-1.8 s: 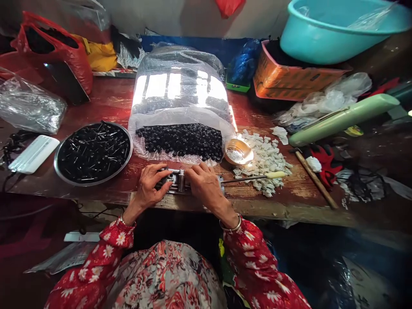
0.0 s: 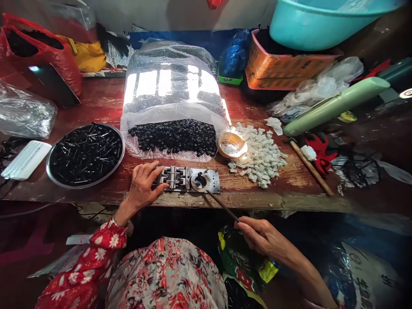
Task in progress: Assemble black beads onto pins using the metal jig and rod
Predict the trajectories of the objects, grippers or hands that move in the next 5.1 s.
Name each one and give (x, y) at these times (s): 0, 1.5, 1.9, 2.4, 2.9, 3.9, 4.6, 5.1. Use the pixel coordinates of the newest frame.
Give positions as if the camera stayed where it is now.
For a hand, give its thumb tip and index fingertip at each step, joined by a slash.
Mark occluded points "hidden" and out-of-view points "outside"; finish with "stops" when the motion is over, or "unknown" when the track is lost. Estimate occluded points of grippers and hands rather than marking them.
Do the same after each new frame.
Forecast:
metal lever rod with pale yellow handle: (234, 218) (202, 226) (205, 228) (226, 205) (241, 188) (250, 169) stops
left hand: (167, 184)/(165, 167) (175, 191)/(168, 167) (170, 184)/(168, 167) (170, 183)/(172, 181) (164, 173)/(163, 173) (78, 146)/(74, 150) (142, 144)/(139, 140) (174, 141)/(174, 139)
right hand: (237, 224)/(244, 240) (200, 233)/(193, 240) (201, 235)/(195, 242) unknown

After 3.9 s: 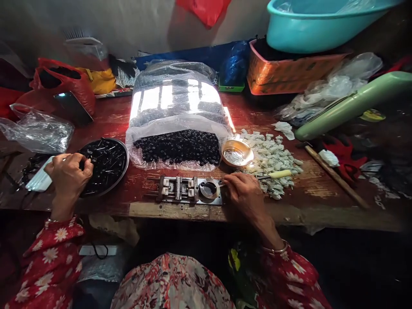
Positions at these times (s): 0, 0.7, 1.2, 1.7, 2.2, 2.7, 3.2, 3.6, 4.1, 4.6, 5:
left hand: (88, 160)/(85, 164) (143, 156)/(141, 152) (176, 151)/(176, 149) (168, 170)/(171, 166) (165, 186)/(169, 182) (165, 192)/(168, 191) (168, 194)/(170, 188) (172, 171)/(173, 171) (180, 167)/(182, 165) (170, 178)/(174, 176) (167, 183)/(170, 181)
right hand: (226, 180)/(222, 178) (187, 144)/(184, 140) (186, 148)/(185, 146) (191, 155)/(190, 153) (194, 183)/(191, 180) (190, 193)/(186, 193) (189, 194)/(187, 195) (206, 173)/(202, 173) (204, 170)/(202, 170) (192, 180)/(190, 181) (187, 182)/(188, 184)

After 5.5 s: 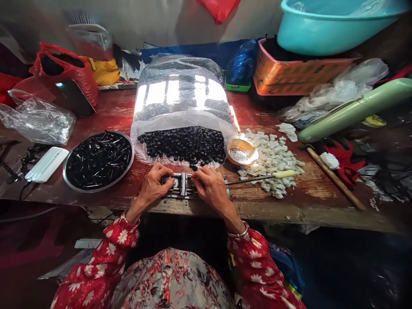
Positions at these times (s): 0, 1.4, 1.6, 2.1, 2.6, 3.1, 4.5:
metal lever rod with pale yellow handle: (261, 179) (261, 179) (261, 179) (261, 179) (261, 179) (261, 179) (246, 233)
left hand: (172, 178)/(175, 176) (174, 176)/(173, 173) (172, 176)/(173, 173) (180, 177)/(182, 174) (169, 180)/(172, 178) (170, 182)/(171, 179) (175, 189)/(172, 174)
right hand: (193, 178)/(193, 181) (241, 147)/(239, 148) (243, 148)/(240, 150) (209, 174)/(206, 179) (193, 177)/(191, 181) (192, 179)/(191, 185) (252, 240)/(241, 242)

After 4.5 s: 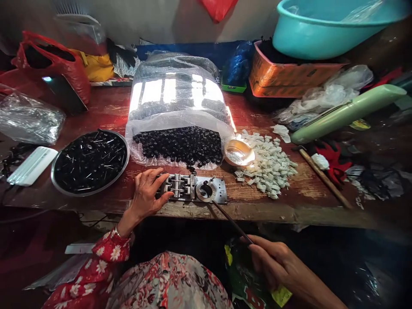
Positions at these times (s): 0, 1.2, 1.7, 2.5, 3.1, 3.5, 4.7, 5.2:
metal lever rod with pale yellow handle: (243, 234) (227, 245) (210, 245) (254, 216) (255, 193) (255, 191) (260, 178) (260, 178)
left hand: (171, 191)/(169, 175) (175, 197)/(171, 173) (175, 199)/(171, 173) (171, 190)/(175, 190) (166, 181)/(167, 183) (86, 163)/(90, 161) (126, 155)/(123, 154) unknown
right hand: (249, 242)/(238, 243) (228, 250)/(220, 264) (207, 250)/(197, 257) (255, 227)/(253, 220) (238, 193)/(237, 184) (234, 192)/(231, 186) (193, 168)/(193, 169) (195, 163)/(193, 162)

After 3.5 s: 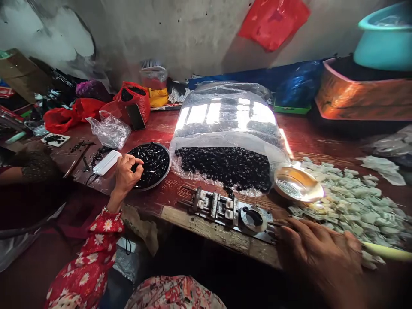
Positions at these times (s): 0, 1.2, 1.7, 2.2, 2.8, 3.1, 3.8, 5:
metal lever rod with pale yellow handle: (325, 240) (332, 222) stops
left hand: (141, 164)/(143, 164) (169, 163)/(167, 162) unknown
right hand: (287, 232)/(284, 223) (232, 189)/(231, 190) (235, 183)/(233, 183) (242, 193)/(240, 188) (246, 208)/(245, 203) (248, 209)/(246, 204) (235, 212)/(227, 205) (228, 212)/(224, 210)

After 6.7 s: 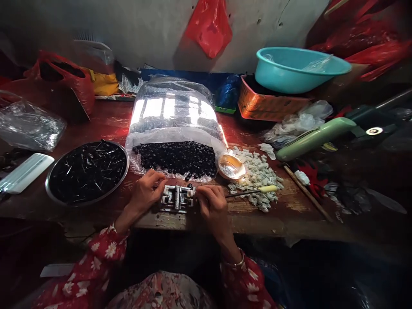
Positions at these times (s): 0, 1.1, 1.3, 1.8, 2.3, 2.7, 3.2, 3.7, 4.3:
left hand: (165, 180)/(166, 181) (167, 187)/(170, 185) (166, 191)/(170, 191) (168, 191)/(170, 191) (167, 191)/(172, 192) (168, 201)/(172, 195) (167, 201)/(170, 198) stops
right hand: (199, 192)/(193, 191) (196, 187)/(194, 187) (187, 191)/(187, 193) stops

